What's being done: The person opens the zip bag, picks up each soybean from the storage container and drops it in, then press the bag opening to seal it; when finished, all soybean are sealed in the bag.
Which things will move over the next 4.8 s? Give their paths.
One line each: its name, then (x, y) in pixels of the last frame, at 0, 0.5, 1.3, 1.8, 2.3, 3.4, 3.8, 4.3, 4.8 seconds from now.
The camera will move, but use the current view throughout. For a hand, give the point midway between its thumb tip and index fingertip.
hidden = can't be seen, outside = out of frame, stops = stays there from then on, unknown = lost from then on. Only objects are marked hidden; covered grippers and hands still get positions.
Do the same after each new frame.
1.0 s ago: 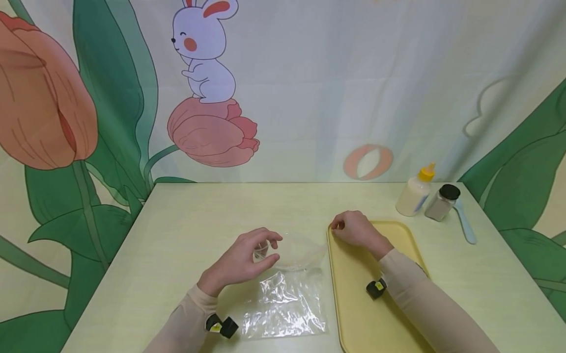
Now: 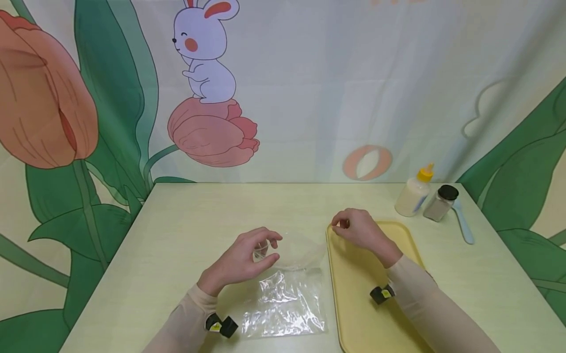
small soybean: (333, 227) (327, 225) (317, 229) (310, 234) hidden hidden hidden hidden hidden
right hand: (329, 224) (325, 222) (316, 227) (310, 232) (309, 234) (318, 221) (322, 218) (326, 216) (328, 218)

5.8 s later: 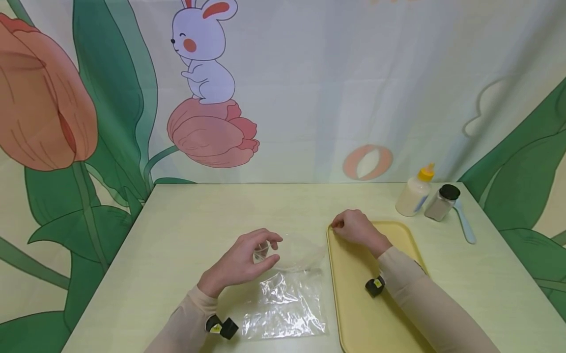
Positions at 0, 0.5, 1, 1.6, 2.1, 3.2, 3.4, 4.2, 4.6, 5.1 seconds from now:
small soybean: hidden (330, 229) (331, 227) (328, 222) (322, 224) (312, 237) hidden hidden hidden hidden
right hand: (329, 224) (327, 226) (328, 224) (325, 220) (320, 223) (311, 236) (313, 235) (318, 243) (322, 243) (328, 239)

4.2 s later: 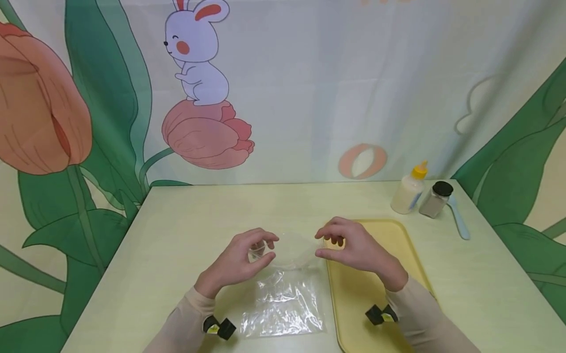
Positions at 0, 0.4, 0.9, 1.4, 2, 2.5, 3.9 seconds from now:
clear plastic zip bag: (285, 285) (288, 285) (289, 281) (287, 278) (289, 263) (292, 262) (295, 265)
left hand: (278, 243) (278, 242) (273, 241) (267, 234) (261, 231) (264, 226) (320, 234)
right hand: (314, 241) (318, 241) (323, 237) (326, 236) (336, 232) stops

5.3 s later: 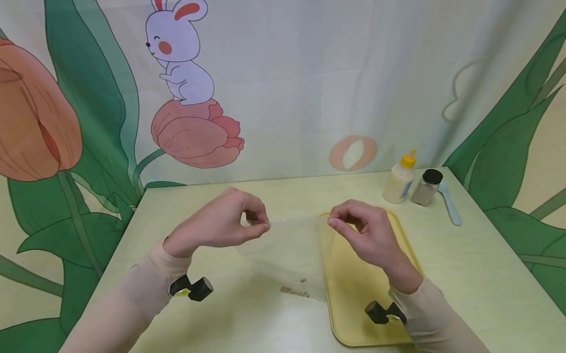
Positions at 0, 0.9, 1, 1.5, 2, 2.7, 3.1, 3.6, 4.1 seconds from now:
clear plastic zip bag: (285, 257) (283, 260) (283, 265) (280, 268) (281, 260) (284, 264) (284, 260) (284, 252) (284, 254)
left hand: (265, 227) (233, 240) (232, 242) (232, 240) (241, 227) (251, 234) (253, 225) (255, 205) (255, 208)
right hand: (327, 219) (336, 226) (336, 228) (327, 225) (316, 213) (314, 225) (314, 218) (309, 202) (308, 205)

